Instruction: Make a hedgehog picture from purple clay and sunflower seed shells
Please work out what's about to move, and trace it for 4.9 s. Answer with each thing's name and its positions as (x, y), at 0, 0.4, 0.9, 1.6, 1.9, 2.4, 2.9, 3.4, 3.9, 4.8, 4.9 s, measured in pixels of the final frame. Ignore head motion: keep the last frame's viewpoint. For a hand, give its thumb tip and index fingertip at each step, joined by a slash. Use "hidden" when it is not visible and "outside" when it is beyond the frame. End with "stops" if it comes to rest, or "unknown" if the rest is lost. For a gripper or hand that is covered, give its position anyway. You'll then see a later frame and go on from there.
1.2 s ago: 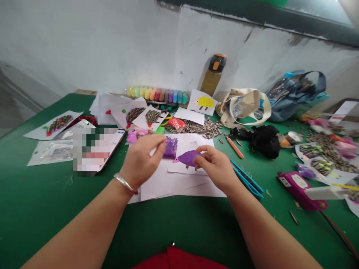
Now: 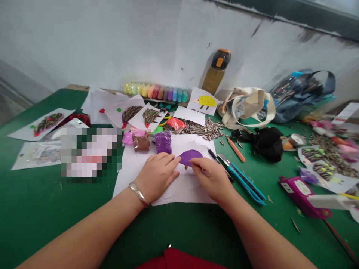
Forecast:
left hand: (178, 172)/(181, 159) (177, 172)/(180, 155) (179, 178)/(182, 163) (179, 179)/(181, 166) (179, 179)/(181, 166) (179, 179)/(180, 166) (179, 179)/(180, 165) (184, 187)/(187, 175) stops
right hand: (194, 165)/(188, 164) (195, 167)/(189, 165) (190, 172)/(185, 170) (194, 176)/(188, 177) (191, 173)/(185, 171) (188, 173)/(185, 169) (193, 177)/(187, 176) (197, 184)/(195, 188) (195, 184)/(189, 182) (195, 185)/(188, 184) (195, 185)/(186, 181)

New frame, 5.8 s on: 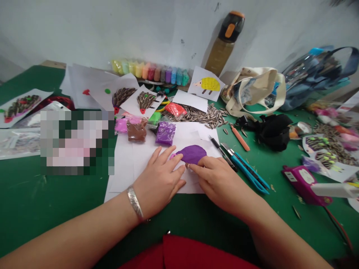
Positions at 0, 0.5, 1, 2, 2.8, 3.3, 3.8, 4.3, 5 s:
left hand: (184, 178)/(187, 168) (184, 178)/(187, 168) (184, 178)/(187, 166) (183, 174)/(184, 166) (179, 173)/(180, 162) stops
right hand: (199, 176)/(189, 173) (198, 175)/(191, 174) (196, 177)/(188, 172) (196, 174)/(182, 167) (195, 176)/(184, 172) (198, 173)/(185, 166) (199, 173)/(186, 167) (198, 175)/(186, 172) (195, 177)/(186, 173)

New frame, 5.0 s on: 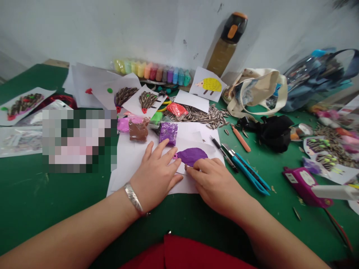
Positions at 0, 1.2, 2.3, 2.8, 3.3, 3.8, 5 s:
left hand: (180, 173)/(182, 162) (180, 173)/(181, 163) (181, 173)/(182, 162) (180, 171)/(184, 162) (184, 175)/(187, 167) (184, 175)/(187, 167) (179, 170)/(181, 153)
right hand: (197, 177)/(187, 173) (195, 172)/(184, 168) (204, 170)/(191, 167) (205, 171)/(193, 169) (202, 172)/(191, 168) (198, 175)/(189, 169) (212, 127)/(208, 131)

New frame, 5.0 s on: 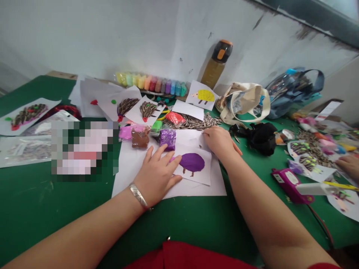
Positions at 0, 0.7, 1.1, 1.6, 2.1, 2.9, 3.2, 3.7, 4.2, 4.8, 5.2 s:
sunflower seed shell: hidden (193, 165) (187, 167) stops
right hand: (208, 134)/(205, 137) (198, 167)/(192, 167) (192, 169)/(187, 172) (192, 171)/(188, 176) (191, 171)/(186, 175) (191, 172)/(187, 175) (192, 170)/(189, 174) (191, 169)/(187, 172) (191, 170)/(187, 173) stops

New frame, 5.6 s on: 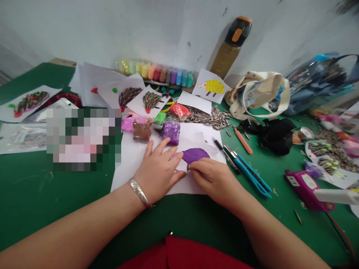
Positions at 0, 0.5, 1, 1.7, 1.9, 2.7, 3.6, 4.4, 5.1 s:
sunflower seed shell: (190, 168) (190, 167) (190, 168) (194, 165) (191, 166) (203, 152) stops
left hand: (182, 170)/(184, 155) (183, 170)/(184, 155) (182, 170)/(184, 155) (183, 170)/(184, 154) (183, 170)/(183, 154) (190, 165)/(187, 151) (190, 159)/(188, 147) (193, 161)/(191, 145) (195, 164)/(196, 150)
right hand: (194, 170)/(188, 173) (194, 170)/(188, 173) (194, 171)/(188, 174) (200, 166)/(193, 168) (198, 168)/(190, 169) (208, 153)/(203, 152) stops

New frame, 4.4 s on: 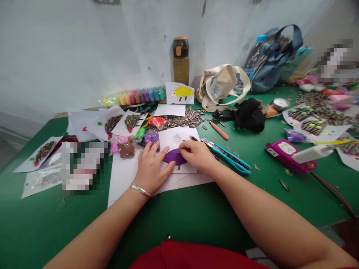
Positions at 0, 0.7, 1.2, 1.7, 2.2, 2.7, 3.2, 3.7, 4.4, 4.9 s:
left hand: (172, 162)/(169, 149) (173, 165)/(173, 152) (173, 165)/(176, 153) (173, 166)/(177, 153) (173, 165)/(177, 152) (174, 166)/(178, 151) (162, 161)/(166, 149) (158, 160)/(161, 154) (151, 156)/(155, 151) (156, 161)/(161, 158)
right hand: (183, 150)/(178, 152) (183, 151)/(179, 154) (183, 150)/(179, 153) (184, 150)/(179, 152) (184, 150)/(179, 152) (184, 150)/(179, 152) (184, 149)/(181, 150) (185, 147)/(182, 145) stops

